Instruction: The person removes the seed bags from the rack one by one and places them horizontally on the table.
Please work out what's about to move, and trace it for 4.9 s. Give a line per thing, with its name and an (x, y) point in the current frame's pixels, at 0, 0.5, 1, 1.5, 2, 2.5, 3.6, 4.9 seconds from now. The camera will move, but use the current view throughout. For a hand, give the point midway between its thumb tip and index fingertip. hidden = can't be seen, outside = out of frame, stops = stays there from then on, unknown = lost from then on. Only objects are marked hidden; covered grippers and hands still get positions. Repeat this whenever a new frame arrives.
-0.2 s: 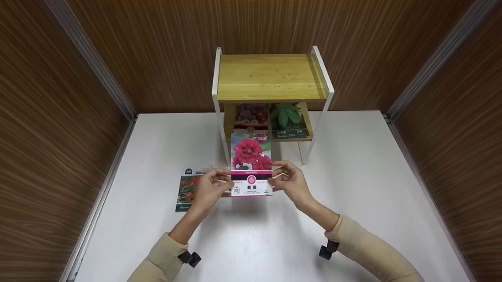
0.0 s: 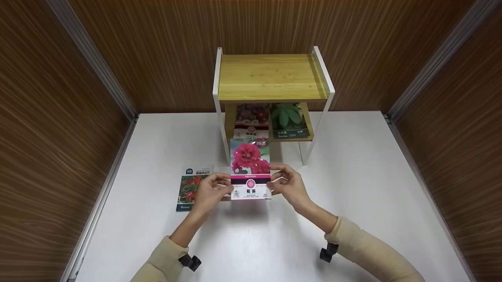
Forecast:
pink hollyhock seed packet: (250, 168) (249, 178) (246, 183) (242, 184) (238, 184) (235, 184) (235, 187) (235, 190)
left hand: (237, 180) (236, 189) (233, 193) (230, 194) (227, 193) (224, 193) (224, 196) (224, 197)
right hand: (273, 175) (270, 184) (267, 188) (262, 188) (258, 188) (255, 188) (254, 191) (254, 192)

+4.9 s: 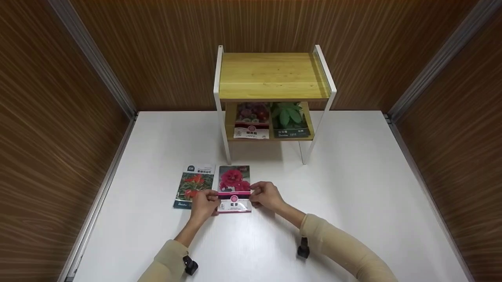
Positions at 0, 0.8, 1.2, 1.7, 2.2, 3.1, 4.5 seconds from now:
left hand: (224, 196) (224, 189) (226, 183) (232, 173) (239, 161) (245, 146) (247, 139)
right hand: (254, 192) (257, 189) (263, 182) (266, 170) (270, 160) (265, 144) (259, 133)

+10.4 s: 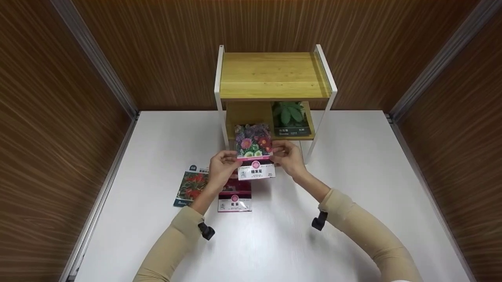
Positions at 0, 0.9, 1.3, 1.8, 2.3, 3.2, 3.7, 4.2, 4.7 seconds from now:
multicolored aster seed packet: (254, 150) (257, 158) (258, 164) (260, 170) (263, 177) (268, 183) (270, 184) stops
left hand: (244, 156) (246, 164) (247, 169) (250, 175) (252, 180) (259, 185) (261, 187) stops
right hand: (275, 150) (278, 157) (279, 162) (281, 169) (282, 174) (288, 180) (290, 182) stops

